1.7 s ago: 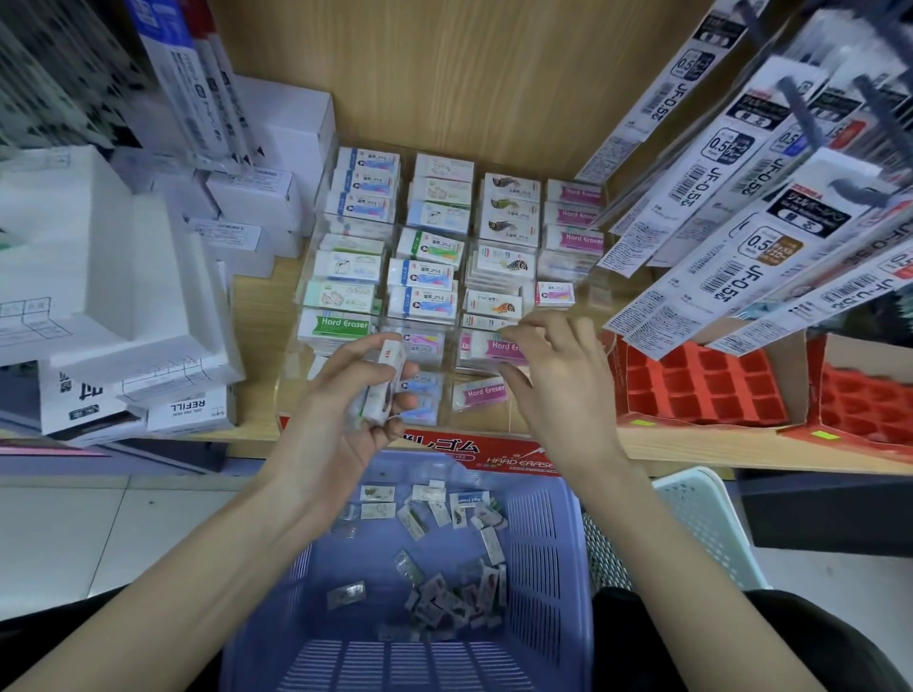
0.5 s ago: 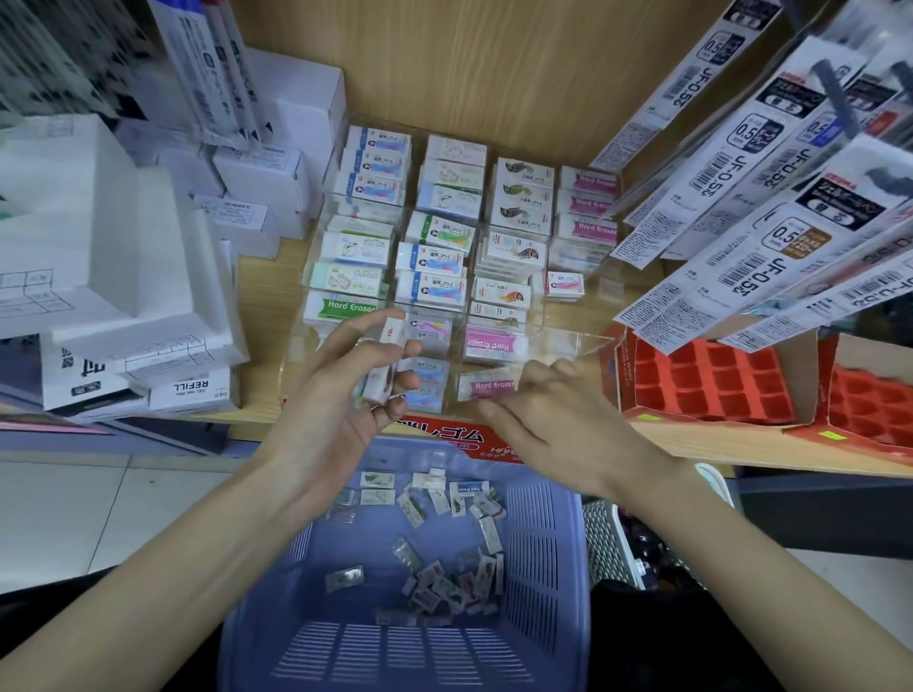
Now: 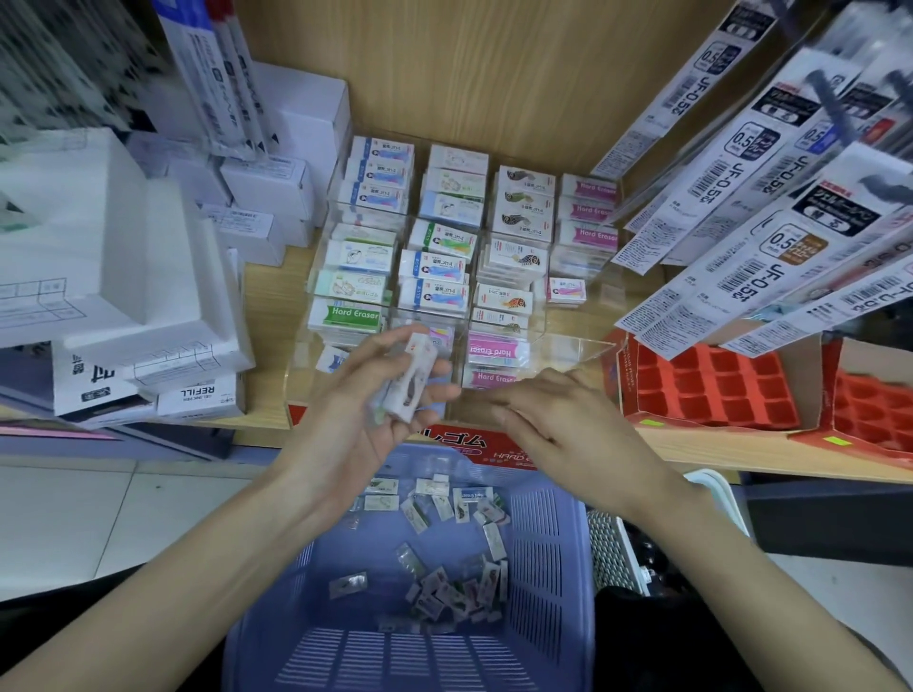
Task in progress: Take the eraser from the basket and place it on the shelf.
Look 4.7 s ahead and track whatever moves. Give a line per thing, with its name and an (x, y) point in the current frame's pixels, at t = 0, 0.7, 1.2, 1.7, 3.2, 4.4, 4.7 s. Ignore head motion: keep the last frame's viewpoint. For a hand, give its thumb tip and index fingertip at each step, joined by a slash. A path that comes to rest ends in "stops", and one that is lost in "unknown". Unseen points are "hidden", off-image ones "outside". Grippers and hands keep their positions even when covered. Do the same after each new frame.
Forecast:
white eraser with brown leaf picture: (411, 377) (504, 379) (494, 359) (467, 368) hidden hidden hidden
clear-wrapped eraser with green label: (385, 392) (416, 369) (409, 342) (417, 336) (429, 369) (448, 368) (420, 369)
left hand: (417, 358)/(434, 327) (446, 354)/(444, 348) (463, 352)/(442, 321) (471, 354)/(450, 309) (424, 358)/(449, 356) (384, 391)/(356, 354) (382, 424)/(303, 327)
right hand: (495, 407)/(478, 406) (508, 378)/(514, 355) (502, 382)/(506, 340) (474, 405)/(485, 390) (470, 356)/(449, 325) (470, 400)/(469, 358) (439, 392)/(448, 368)

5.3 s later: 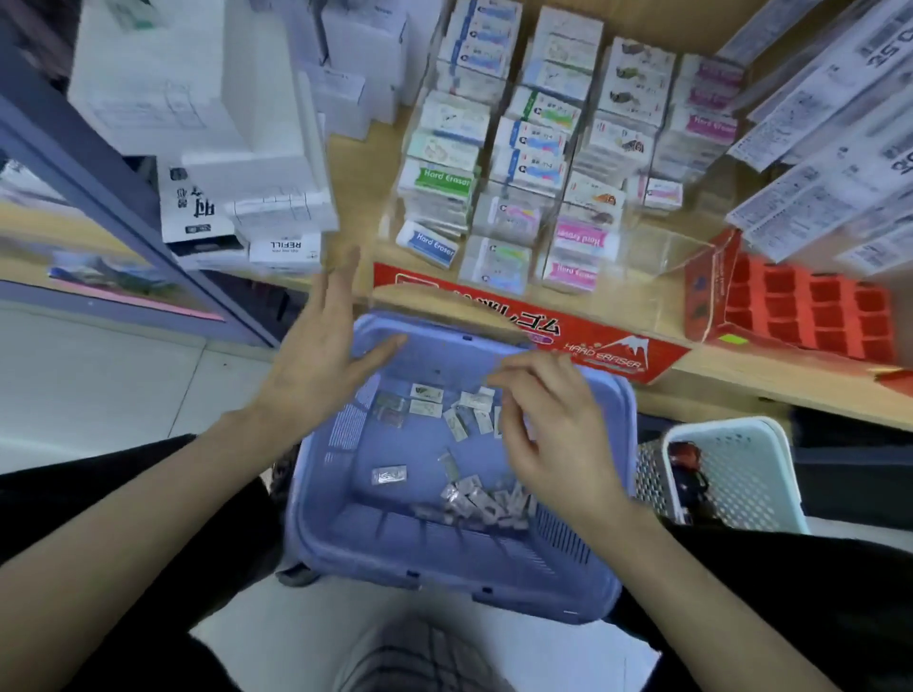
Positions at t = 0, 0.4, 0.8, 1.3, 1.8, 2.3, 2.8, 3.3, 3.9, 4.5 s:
white eraser with pink stripe: hidden hidden hidden hidden hidden (473, 394) (463, 293) (471, 272) (470, 279) (408, 296)
green Hard Eraser: hidden hidden hidden hidden hidden (520, 487) (585, 405) (593, 278) (542, 277) (462, 232)
white eraser with green leaf picture: hidden hidden hidden hidden hidden (498, 421) (607, 318) (651, 239) (607, 240) (518, 276)
left hand: (407, 332)/(357, 245) (366, 434)/(340, 383) (364, 430)/(342, 384) (357, 427)/(336, 379) (357, 424)/(335, 376) (473, 414)/(466, 378) (460, 276)/(476, 271) (486, 241)/(479, 240) (529, 291)/(512, 289) (474, 264)/(459, 264)
right hand: (512, 387)/(492, 377) (480, 521)/(487, 471) (466, 524)/(467, 462) (432, 514)/(444, 488) (441, 507)/(445, 495) (479, 445)/(483, 423) (577, 338)/(563, 320) (639, 236)/(618, 217) (587, 224)/(580, 222) (448, 288)/(491, 265)

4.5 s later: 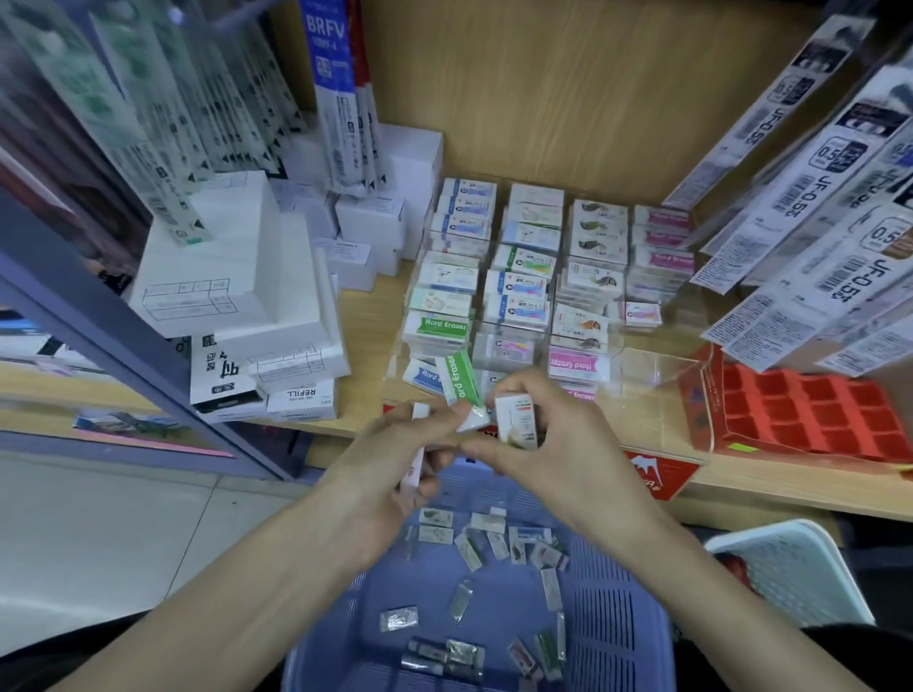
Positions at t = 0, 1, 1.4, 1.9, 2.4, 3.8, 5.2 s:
white eraser with pink stripe: (415, 445) (333, 390) (368, 402) (430, 415) (485, 336) hidden (552, 332)
green Hard Eraser: (461, 385) (420, 391) (428, 388) stops
white eraser with green leaf picture: (516, 421) (458, 377) (498, 384) (512, 346) (559, 345) (549, 403) (581, 335)
clear-wrapped eraser with blue label: hidden (482, 413) (527, 407) (575, 381) (621, 357) hidden (581, 362)
left hand: (475, 410)/(461, 409) (380, 378)/(374, 378) (367, 380)/(391, 365) (498, 339)/(489, 367) (533, 331)/(529, 306) (565, 366)/(569, 385) (551, 304)/(548, 301)
right hand: (452, 439)/(490, 411) (425, 399)/(430, 371) (487, 363)/(457, 346) (519, 354)/(510, 326) (580, 364)/(585, 327) (575, 391)/(552, 348) (527, 353)/(523, 341)

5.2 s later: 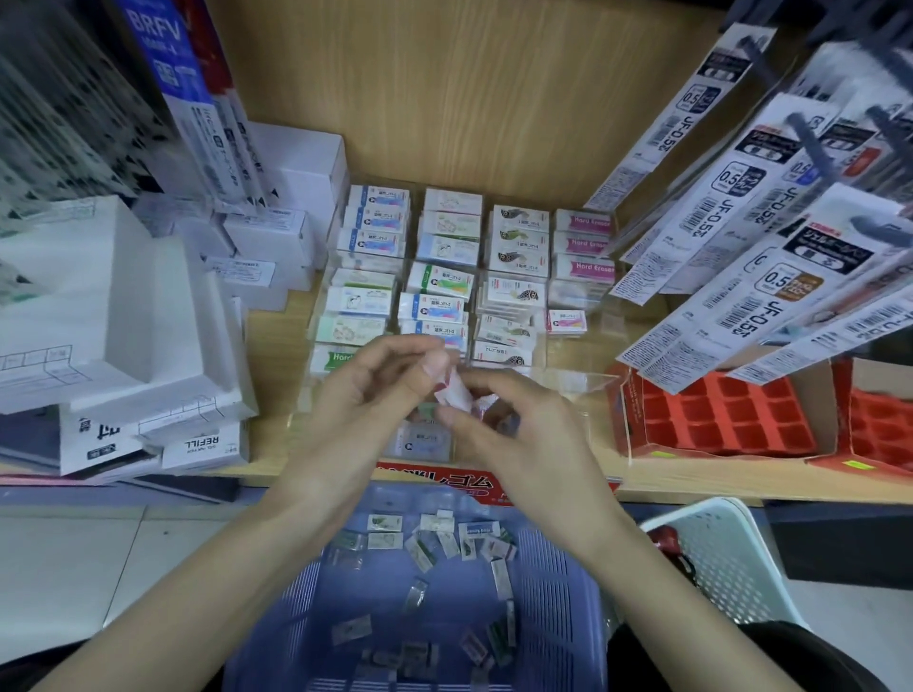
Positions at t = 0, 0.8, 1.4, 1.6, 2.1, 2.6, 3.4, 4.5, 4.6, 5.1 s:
white eraser with pink stripe: (451, 388) (434, 370) (476, 378) (498, 386) (556, 326) (567, 318) (574, 324) stops
clear-wrapped eraser with blue label: (489, 408) hidden hidden hidden hidden hidden (519, 409) (440, 406) (426, 407) (424, 411)
left hand: (445, 362)/(451, 345) (409, 368)/(405, 360) (450, 390)/(447, 378) (490, 421)/(479, 415) (447, 389)/(411, 329) (437, 401)/(411, 328) (492, 409)/(501, 359) (380, 464)/(313, 344) (372, 472)/(320, 372) (323, 513)/(264, 417)
right hand: (431, 404)/(429, 387) (532, 363)/(516, 328) (486, 388)/(499, 345) (516, 374)/(526, 366) (556, 344)/(563, 311) (605, 309)/(591, 304) (513, 419)/(516, 339) (454, 431)/(453, 393) (443, 431)/(445, 394) (425, 477)/(418, 448)

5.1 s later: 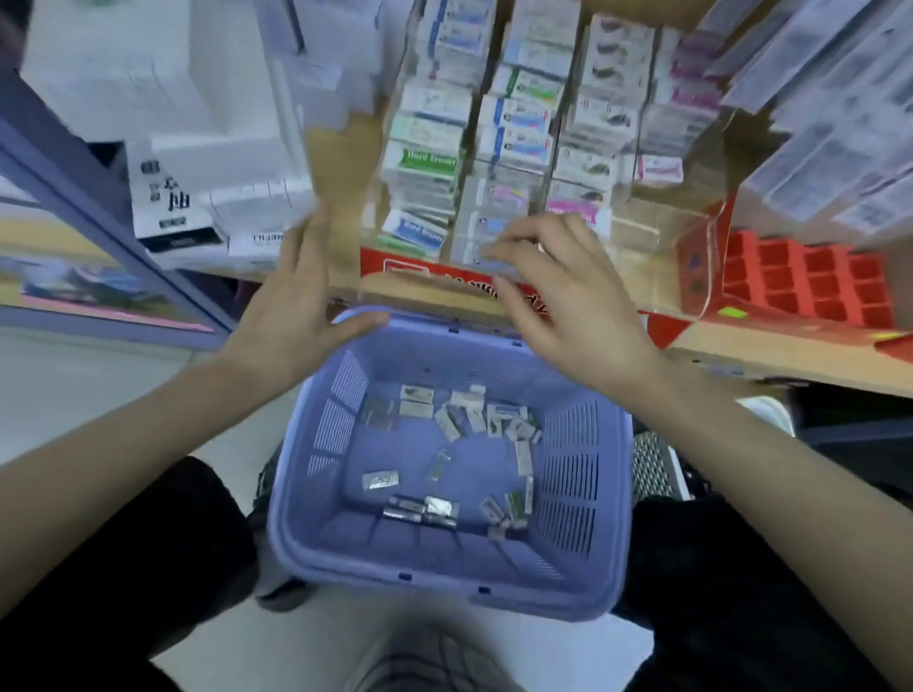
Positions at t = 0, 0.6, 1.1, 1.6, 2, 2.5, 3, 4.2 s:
blue Hard Eraser: (506, 412) hidden hidden hidden (495, 447) (429, 437) (406, 426) (483, 247)
left hand: (386, 315)/(332, 211) (355, 393)/(317, 338) (354, 391)/(313, 339) (350, 391)/(313, 337) (349, 395)/(313, 341) (430, 434)/(429, 432) (407, 419)/(407, 416) (524, 248)/(500, 222)
right hand: (503, 268)/(493, 248) (499, 431)/(512, 403) (476, 458)/(496, 423) (495, 453)/(486, 438) (498, 459)/(500, 418) (450, 446)/(460, 421) (456, 445)/(489, 412) (572, 271)/(558, 208)

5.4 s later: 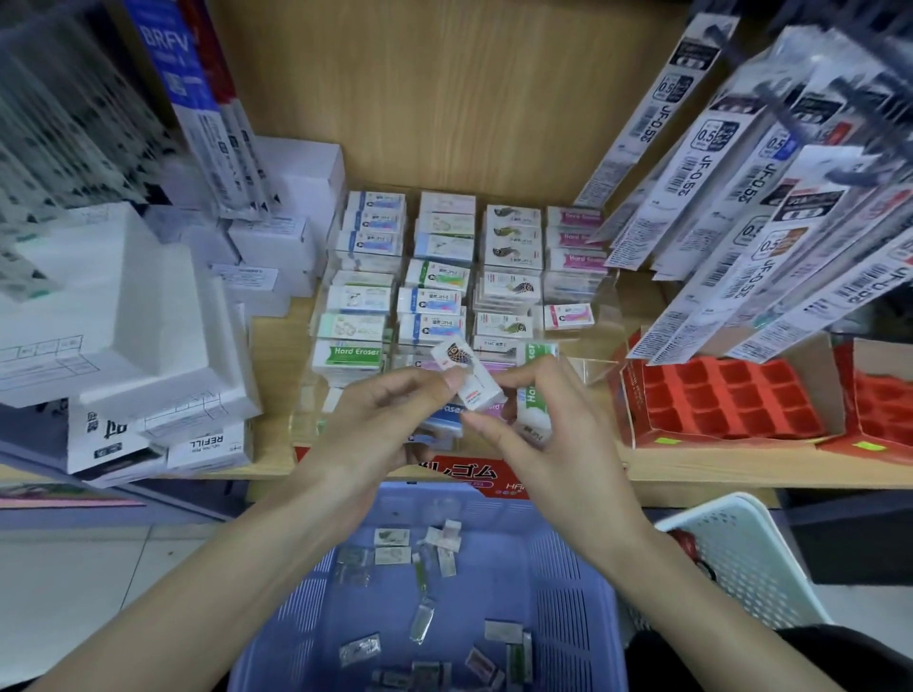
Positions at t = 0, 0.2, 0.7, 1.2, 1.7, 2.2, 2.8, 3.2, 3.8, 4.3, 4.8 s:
blue Hard Eraser: (442, 418) (432, 420) (427, 338) (401, 334) (417, 386) (352, 412) (358, 403) (356, 407) (365, 400) hidden hidden
white eraser with dark leaf picture: (466, 372) (464, 382) (523, 312) (504, 319) stops
green Hard Eraser: (535, 378) (549, 378) (595, 318) (559, 289) (486, 376) (497, 391) (499, 392) (493, 385) (503, 371) (462, 390) (393, 405)
white eraser with red marking: (532, 425) hidden hidden hidden hidden hidden hidden hidden hidden (476, 453) (489, 427)
left hand: (470, 380)/(480, 391) (463, 375)/(472, 388) (448, 360)/(464, 316) (427, 362)/(429, 312) (444, 408)/(429, 362) (338, 441)/(343, 407) (328, 447)/(339, 397) (310, 445)/(333, 408) (341, 420)/(348, 421) (394, 406)/(406, 386) (363, 393)/(374, 411)
right hand: (463, 413)/(490, 395) (479, 418)/(477, 363) (529, 320)/(550, 303) (500, 330)/(526, 308) (428, 407)/(425, 358) (445, 412)/(437, 381) (446, 410)/(440, 381) (439, 406)/(437, 379) (451, 385)/(444, 366) (442, 410)/(436, 341) (420, 433)/(418, 399)

